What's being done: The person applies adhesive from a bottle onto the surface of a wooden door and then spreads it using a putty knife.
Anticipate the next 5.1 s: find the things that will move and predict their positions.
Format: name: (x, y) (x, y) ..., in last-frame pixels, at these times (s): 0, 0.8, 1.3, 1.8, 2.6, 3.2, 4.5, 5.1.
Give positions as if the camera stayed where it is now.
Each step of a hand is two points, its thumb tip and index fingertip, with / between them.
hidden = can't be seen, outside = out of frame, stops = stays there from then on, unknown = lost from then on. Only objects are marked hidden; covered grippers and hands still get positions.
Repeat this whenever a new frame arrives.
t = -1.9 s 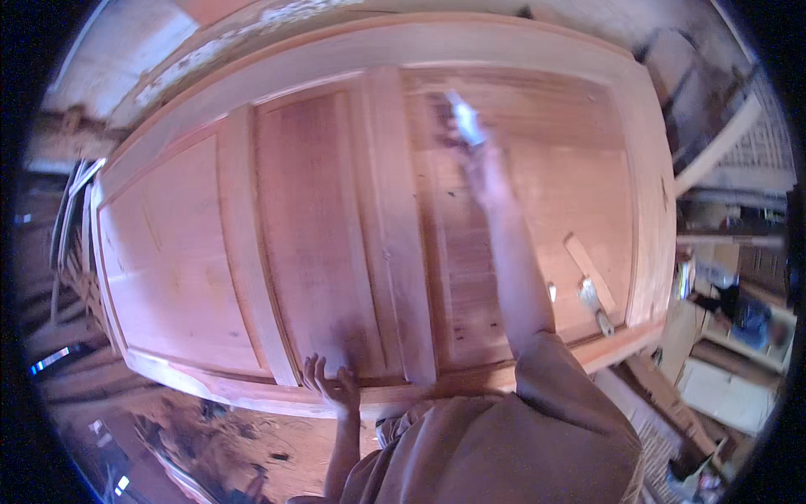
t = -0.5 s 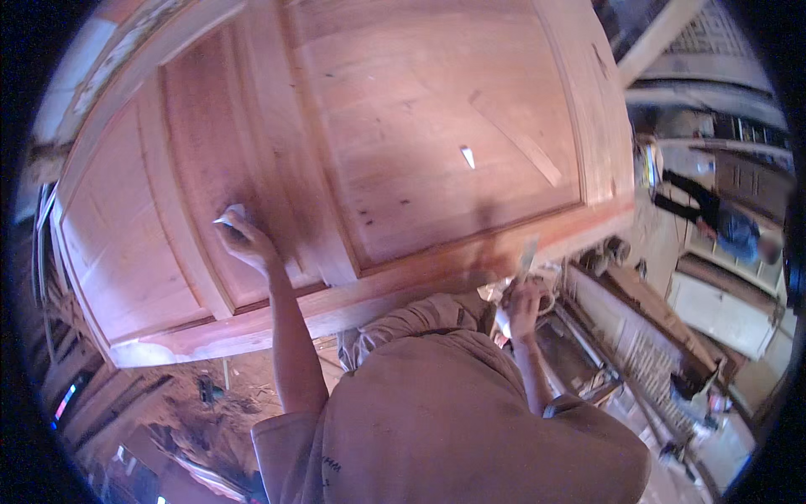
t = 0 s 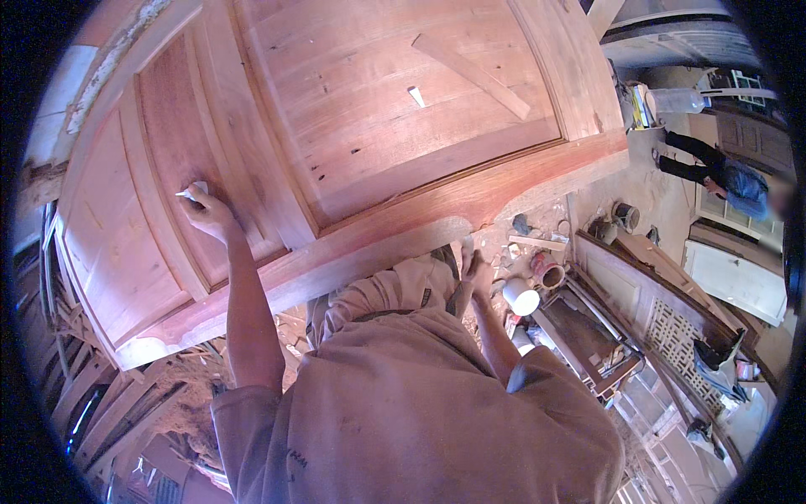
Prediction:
small white glue bottle: (195, 190) (194, 192) (197, 190) (197, 195) (212, 196) stops
metal putty knife: (467, 256) (474, 248) (530, 211) (538, 271) outside outside outside outside
left hand: (190, 185)/(194, 187) (189, 187)/(195, 187) (192, 185)/(196, 186) (190, 190)/(195, 191) (209, 195)/(213, 191) stops
right hand: (466, 251)/(472, 258) (482, 242)/(474, 247) (538, 204)/(548, 208) (554, 275)/(553, 268) outside outside outside outside

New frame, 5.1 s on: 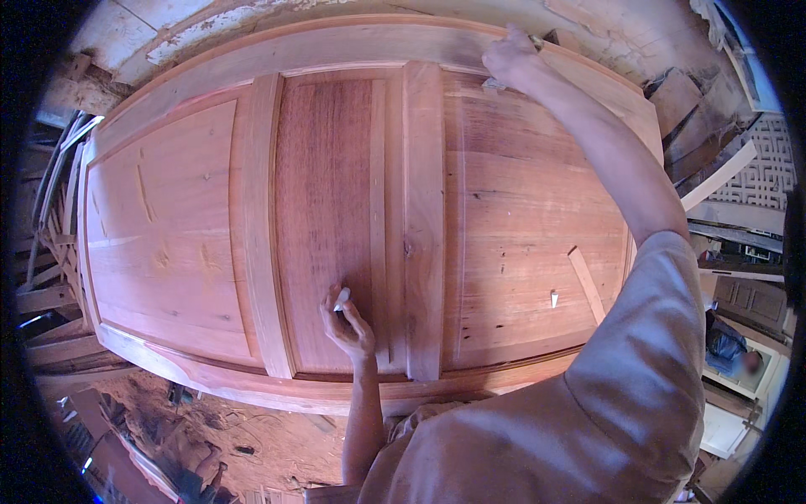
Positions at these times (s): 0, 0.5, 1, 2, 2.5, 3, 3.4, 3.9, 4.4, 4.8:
small white glue bottle: (343, 299) (342, 298) (343, 298) (344, 299) (342, 300) (342, 299) (345, 297) (343, 294) (445, 310) (485, 234)
metal putty knife: (499, 82) (506, 82) (505, 83) (501, 68) (494, 78) (495, 79) (507, 67) (487, 248) (463, 284) (478, 288)
left hand: (343, 301)/(336, 288) (345, 302)/(336, 288) (343, 301)/(336, 289) (345, 302)/(338, 289) (343, 303)/(337, 291) (344, 302)/(337, 290) (346, 300)/(340, 287) (342, 294)/(345, 288) (452, 320)/(452, 304) (408, 294)/(389, 276)
right hand: (492, 63)/(501, 70) (506, 65)/(521, 73) (510, 67)/(515, 76) (509, 49)/(512, 56) (497, 57)/(502, 65) (495, 58)/(498, 66) (508, 41)/(508, 47) (499, 265)/(500, 245) (463, 314)/(458, 295) (495, 236)/(481, 234)

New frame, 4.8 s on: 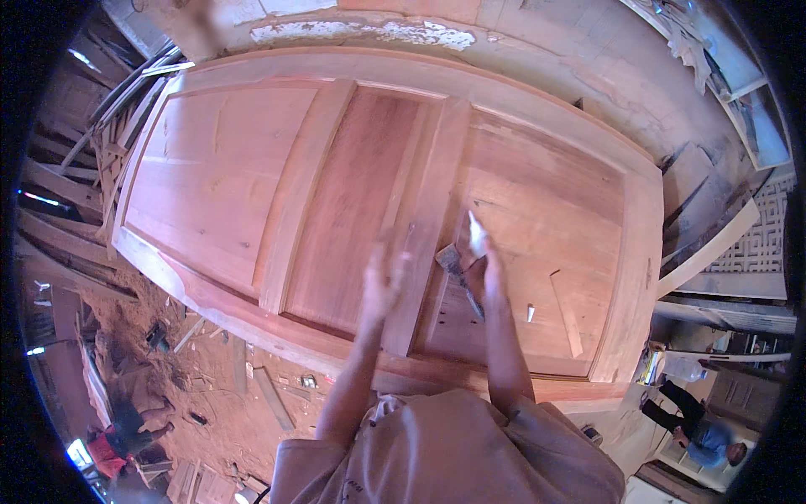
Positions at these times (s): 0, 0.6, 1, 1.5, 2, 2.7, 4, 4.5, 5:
small white glue bottle: (477, 236) (537, 144) (531, 137) (530, 138) (529, 137) (528, 137) (526, 138) (527, 139) (531, 143)
left hand: (400, 256)/(390, 244) (291, 241)/(266, 233) stops
right hand: (485, 238)/(474, 236) (537, 137)/(532, 140) (529, 130)/(529, 137) (527, 130)/(527, 138) (526, 131)/(527, 137) (526, 129)/(525, 138) (524, 129)/(526, 139) (525, 132)/(526, 141) (529, 135)/(528, 144)

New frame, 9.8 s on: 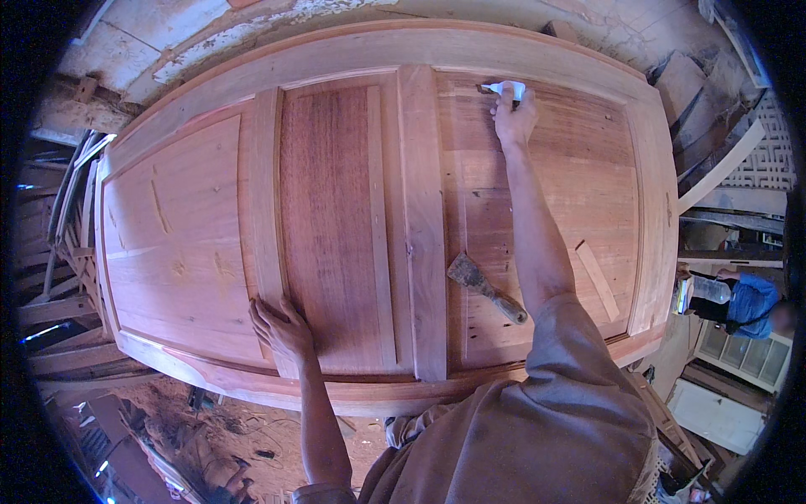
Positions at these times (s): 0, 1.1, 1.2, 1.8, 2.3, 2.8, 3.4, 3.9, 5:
small white glue bottle: (510, 89) (516, 92) (516, 92) (513, 90) (517, 94) (518, 95) (513, 92) (517, 93) (527, 271)
left hand: (281, 299)/(255, 301) (283, 298)/(256, 301) (283, 298)/(256, 301) (282, 298)/(255, 301) (282, 298)/(256, 301) (282, 298)/(255, 301) (282, 298)/(255, 300) (281, 298)/(255, 301) (268, 309)/(246, 311)
right hand: (506, 84)/(509, 93) (512, 85)/(514, 96) (512, 85)/(514, 96) (509, 85)/(511, 95) (513, 88)/(513, 97) (513, 88)/(514, 97) (508, 86)/(511, 96) (513, 85)/(515, 97) (540, 262)/(528, 269)

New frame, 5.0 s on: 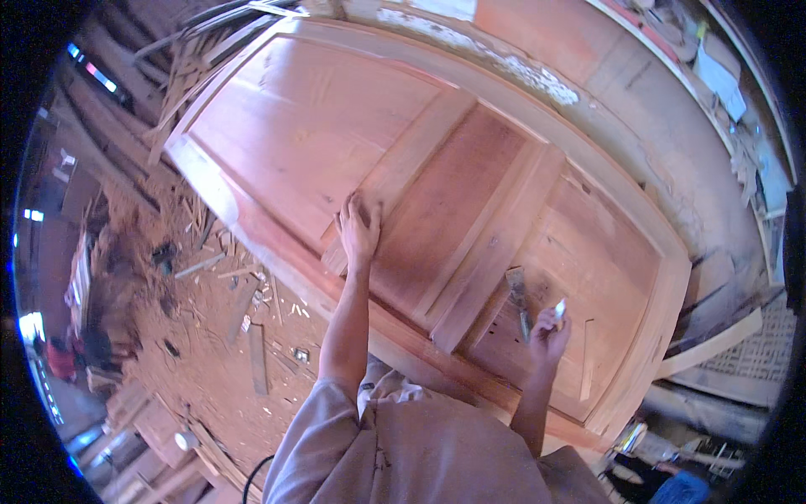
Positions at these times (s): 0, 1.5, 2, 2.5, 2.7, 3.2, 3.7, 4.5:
small white glue bottle: (558, 312) (371, 202) (373, 203) (325, 175) (321, 168) (315, 167) (359, 156) (435, 118)
left hand: (374, 205)/(352, 193) (250, 273)/(265, 275) (249, 256)/(261, 257) (229, 211)/(234, 217) (233, 208)/(231, 216) (234, 209)/(230, 219) (234, 209)/(233, 218) (229, 212)/(226, 222)
right hand: (569, 312)/(560, 310) (367, 197)/(370, 203) (369, 199)/(372, 203) (323, 172)/(326, 176) (317, 166)/(319, 170) (311, 165)/(314, 170) (362, 153)/(358, 155) (434, 114)/(434, 118)

